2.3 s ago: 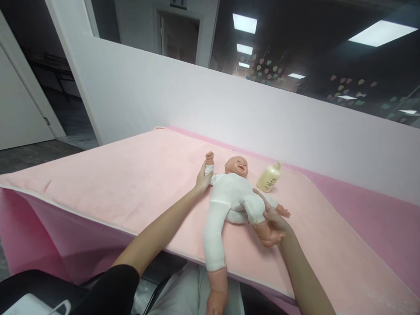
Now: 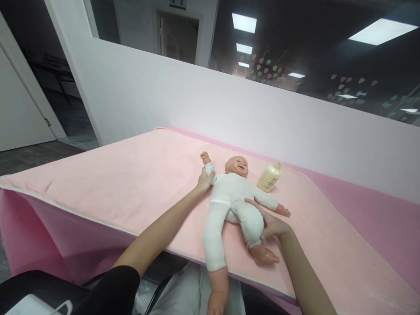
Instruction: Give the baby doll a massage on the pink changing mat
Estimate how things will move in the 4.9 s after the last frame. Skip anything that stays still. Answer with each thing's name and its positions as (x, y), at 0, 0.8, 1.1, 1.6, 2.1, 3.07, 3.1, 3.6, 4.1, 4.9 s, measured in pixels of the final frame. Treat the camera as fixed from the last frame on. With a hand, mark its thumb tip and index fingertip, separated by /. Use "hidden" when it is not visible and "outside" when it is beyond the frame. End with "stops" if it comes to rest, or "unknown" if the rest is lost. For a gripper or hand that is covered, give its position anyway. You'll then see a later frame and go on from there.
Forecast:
left hand: (214, 172)/(211, 168) (221, 181)/(229, 175) (219, 182)/(229, 176) (220, 181)/(229, 174) (220, 181)/(229, 174) (221, 181)/(228, 173) (221, 181)/(228, 173) (222, 180)/(227, 172) (221, 178)/(223, 172) (195, 164)/(194, 165)
right hand: (261, 242)/(243, 200) (258, 234)/(244, 197) (257, 233)/(244, 195) (262, 243)/(242, 201) (263, 246)/(241, 201) (251, 216)/(243, 202) (251, 216)/(243, 202) (256, 198)/(254, 197) (260, 196)/(254, 194) (281, 197)/(284, 199)

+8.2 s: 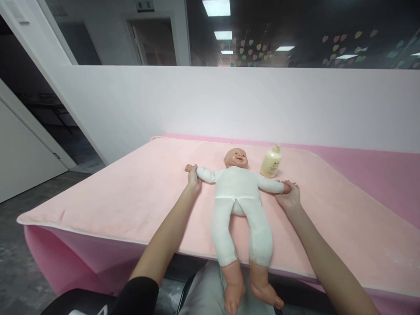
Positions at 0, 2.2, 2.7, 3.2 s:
left hand: (196, 165)/(198, 167) (186, 170)/(180, 169) (179, 169)/(176, 164) (219, 178)/(223, 178)

